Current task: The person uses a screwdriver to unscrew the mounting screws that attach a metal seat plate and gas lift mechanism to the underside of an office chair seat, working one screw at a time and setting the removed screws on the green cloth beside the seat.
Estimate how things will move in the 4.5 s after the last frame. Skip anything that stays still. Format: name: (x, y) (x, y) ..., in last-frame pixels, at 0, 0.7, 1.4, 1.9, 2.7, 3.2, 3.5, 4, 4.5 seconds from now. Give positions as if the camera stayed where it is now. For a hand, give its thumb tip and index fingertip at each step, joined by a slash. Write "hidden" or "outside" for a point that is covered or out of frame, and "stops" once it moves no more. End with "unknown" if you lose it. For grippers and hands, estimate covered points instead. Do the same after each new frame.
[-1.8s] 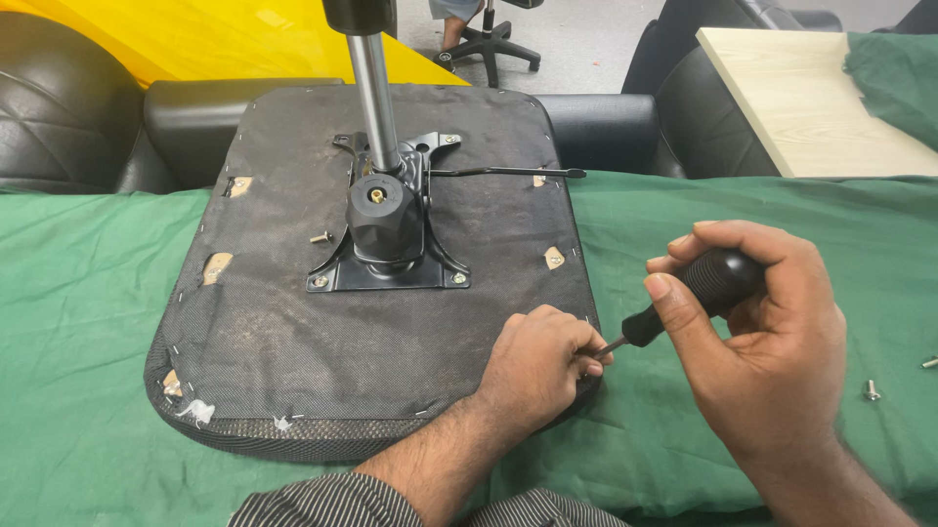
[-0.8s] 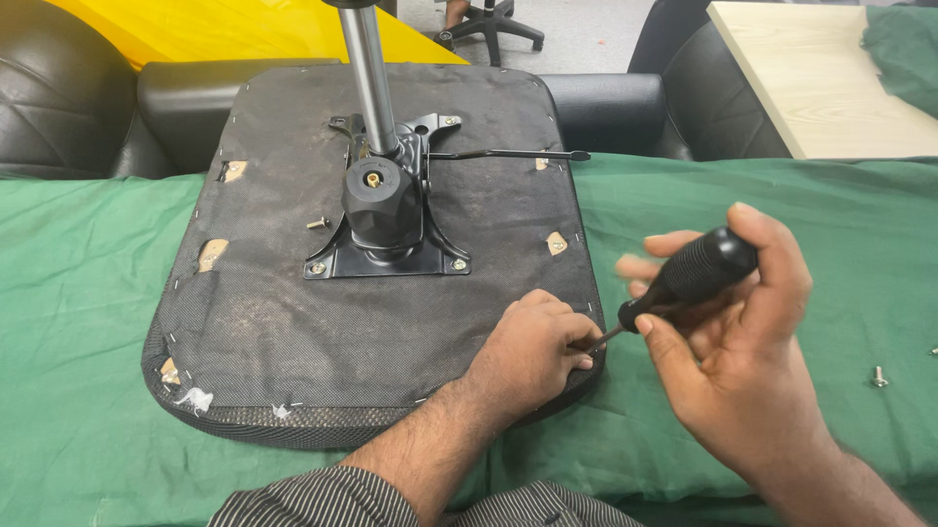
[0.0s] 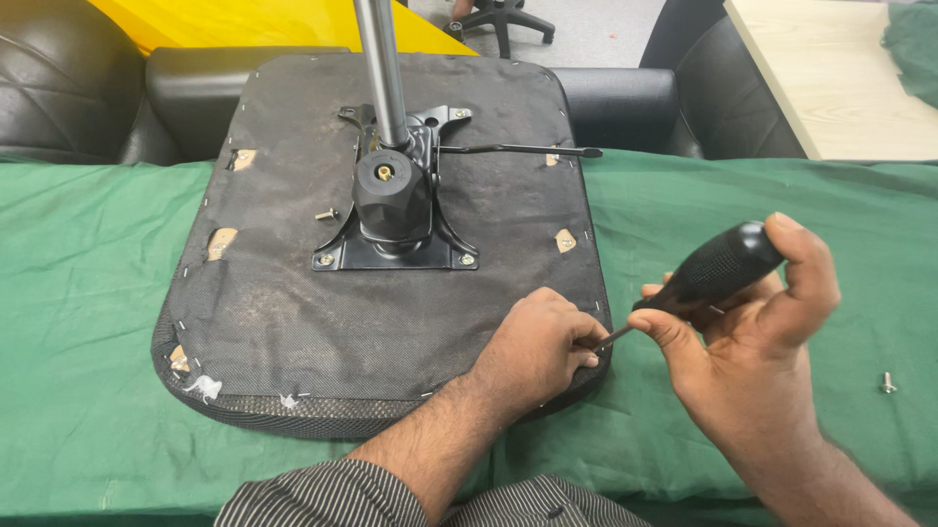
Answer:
black-handled screwdriver: (689, 287) (524, 154) (497, 147) (511, 149) (485, 150) (480, 149) (478, 141) (468, 147) (405, 121)
left hand: (596, 365)/(601, 342) (491, 247)/(484, 230) (479, 251)/(471, 243) (479, 255)/(471, 244) (477, 258)/(464, 248) (480, 257)/(463, 249) (480, 259)/(465, 249) (479, 259)/(458, 248) (417, 247)/(402, 235)
right hand: (643, 312)/(758, 228) (520, 171)/(574, 80) (483, 152)/(514, 57) (502, 133)/(526, 61) (477, 154)/(495, 77) (477, 43)/(480, 89) (471, 61)/(467, 74) (490, 89)/(455, 69) (430, 73)/(417, 14)

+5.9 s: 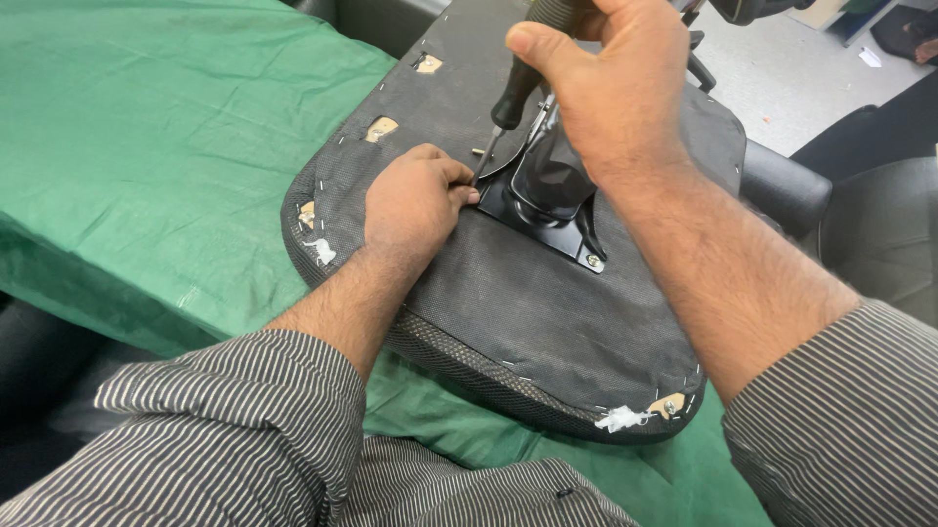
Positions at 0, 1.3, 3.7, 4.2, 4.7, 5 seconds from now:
black-handled screwdriver: (519, 88) (567, 56) hidden hidden (822, 55) (775, 228)
silver mounting screw: (472, 192) (478, 188) hidden hidden (527, 185) (527, 185)
left hand: (476, 194)/(468, 181) (479, 195)/(472, 178) (473, 191)/(469, 189) (472, 191)/(466, 189) (483, 194)/(476, 165) (586, 221)/(529, 129)
right hand: (523, 43)/(532, 23) (586, 31)/outside unknown

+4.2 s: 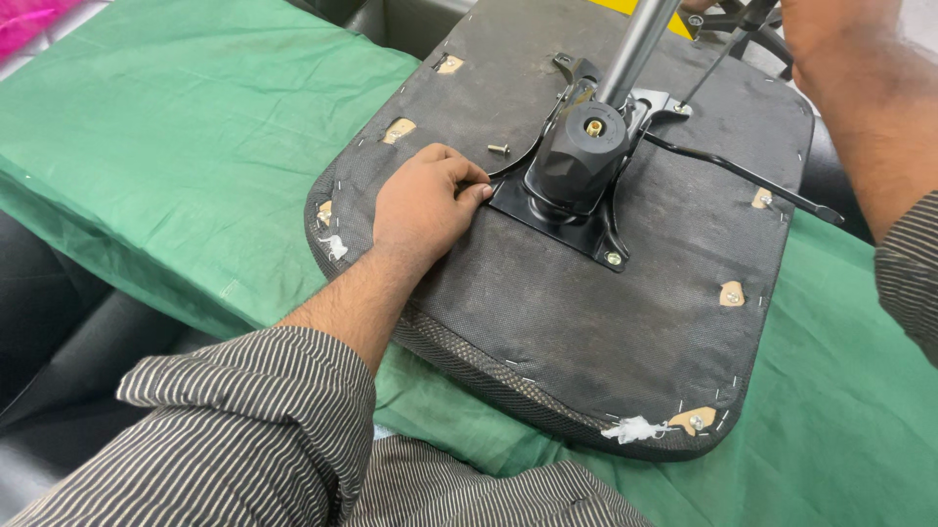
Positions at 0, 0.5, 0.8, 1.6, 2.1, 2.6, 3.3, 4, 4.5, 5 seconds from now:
black-handled screwdriver: hidden (882, 22) (829, 221) (804, 319) (807, 387) (784, 399) (898, 416) outside (713, 502) (877, 296)
office chair seat with metal plate and gas lift: (566, 202) (566, 202) (566, 202) (577, 233) (616, 245) (635, 244) (597, 226) (569, 163) (538, 179) (552, 220)
left hand: (487, 190)/(483, 188) (497, 192)/(490, 164) (604, 218)/(540, 124) (626, 196)/(591, 100) (663, 213)/(644, 114) (664, 192)/(650, 115) outside outside outside outside

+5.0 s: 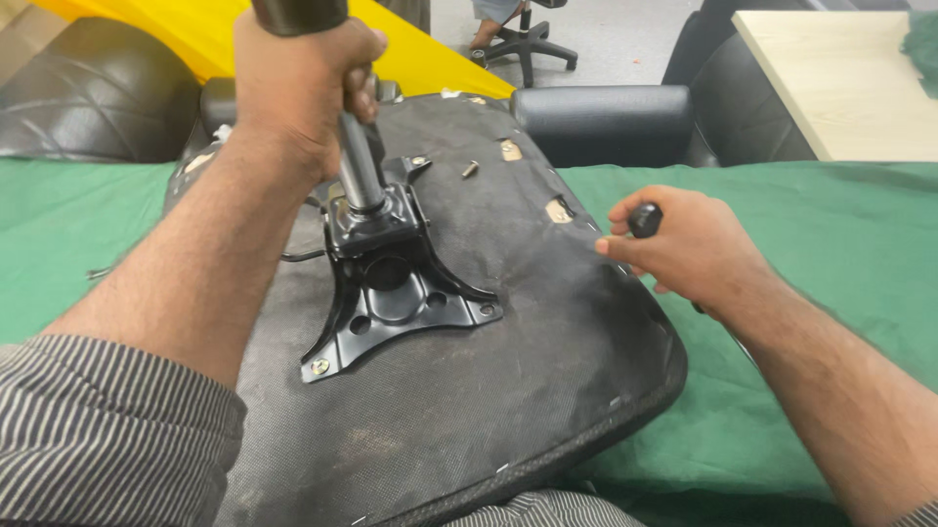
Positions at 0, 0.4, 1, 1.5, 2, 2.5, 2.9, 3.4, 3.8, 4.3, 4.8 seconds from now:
black-handled screwdriver: (648, 224) (503, 168) (496, 164) (576, 276) (569, 224) (566, 203) (530, 193) (484, 222) (491, 236) (502, 250) (593, 175)
office chair seat with metal plate and gas lift: (381, 278) (378, 267) (391, 252) (404, 239) stops
silver mounting screw: (471, 170) (471, 170) (467, 204) (464, 229) hidden hidden hidden hidden hidden hidden hidden
left hand: (374, 38)/(347, 48) (379, 69)/(360, 81) (407, 89)/(388, 111) (413, 181)/(374, 161) (398, 248)/(415, 235) (389, 277)/(367, 265) (381, 276)/(368, 273) (373, 275)/(362, 273) (377, 274)/(364, 274) (379, 278)/(366, 283) (336, 296)/(343, 270)
right hand: (599, 248)/(617, 227) (499, 188)/(495, 159) (487, 181)/(494, 169) (491, 238)/(509, 241) (526, 177)/(547, 156) (573, 118)/(590, 121) (519, 110)/(529, 113) (438, 194)/(475, 179) (464, 206)/(485, 191) (488, 249)/(506, 223) (631, 123)/(627, 133)

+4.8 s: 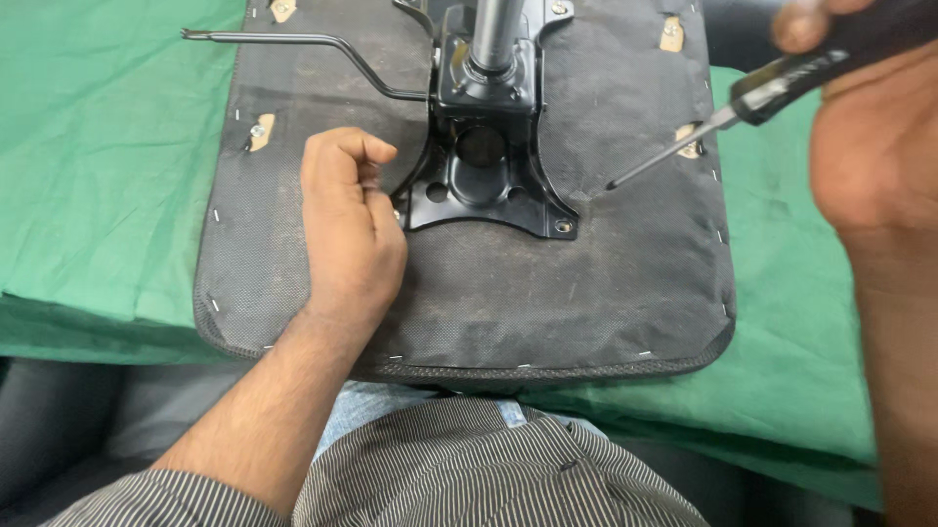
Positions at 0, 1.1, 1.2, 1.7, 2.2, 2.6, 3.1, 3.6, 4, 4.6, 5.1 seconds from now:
black-handled screwdriver: (784, 82) (806, 160) (806, 154) (771, 147) (713, 141) (714, 89) outside outside outside outside outside
silver mounting screw: hidden hidden hidden (561, 229) (563, 235) (557, 233) (533, 237) stops
left hand: (376, 185)/(391, 154) (577, 240)/(557, 233) (573, 243)/(552, 237) (563, 248)/(564, 206) (567, 250)/(555, 235) (566, 247)/(556, 214) outside outside outside outside outside
right hand: (900, 3)/(880, 22) (908, 74)/(920, 69) (896, 69)/(920, 61) (874, 40)/(884, 37) (785, 63)/(803, 50) (772, 27)/outside outside outside outside outside outside

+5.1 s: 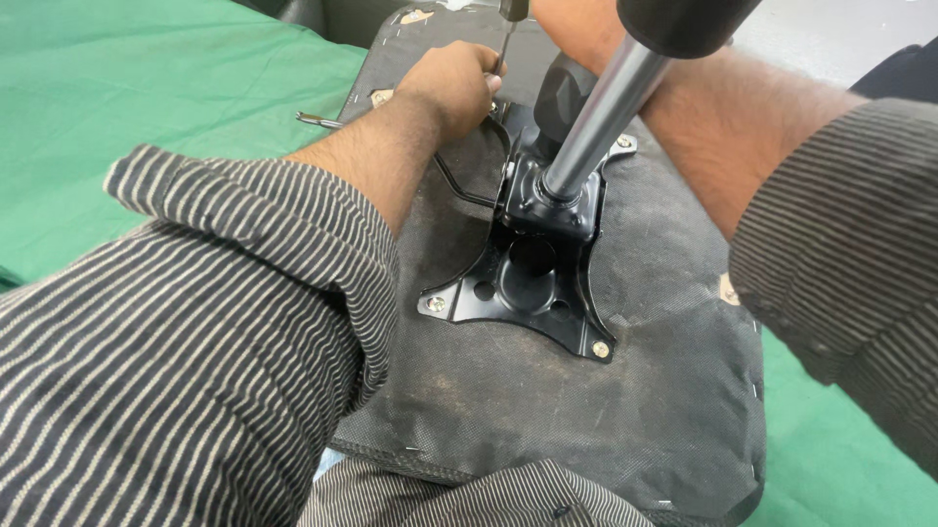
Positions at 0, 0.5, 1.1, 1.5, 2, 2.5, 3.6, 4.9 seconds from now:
black-handled screwdriver: (513, 9) (519, 18) (508, 37) (533, 18) (714, 60) (690, 56) (664, 59) (777, 79)
silver mounting screw: (624, 142) (624, 142) (624, 142) (624, 142) (624, 142) (613, 137) (612, 140) (610, 155)
left hand: (496, 79)/(500, 69) (483, 94)/(503, 73) (471, 100)/(504, 70) (462, 83)/(481, 59) (471, 97)/(488, 92) (472, 98)/(484, 95) (465, 96)/(484, 89) (412, 150)/(434, 118)
right hand: outside/(614, 12) (652, 23)/(646, 29) (639, 25)/(641, 25) (663, 24)/(669, 21) (717, 42)/(737, 26) (685, 43)/(712, 21) (661, 37)/(678, 25) (737, 94)/(910, 19)

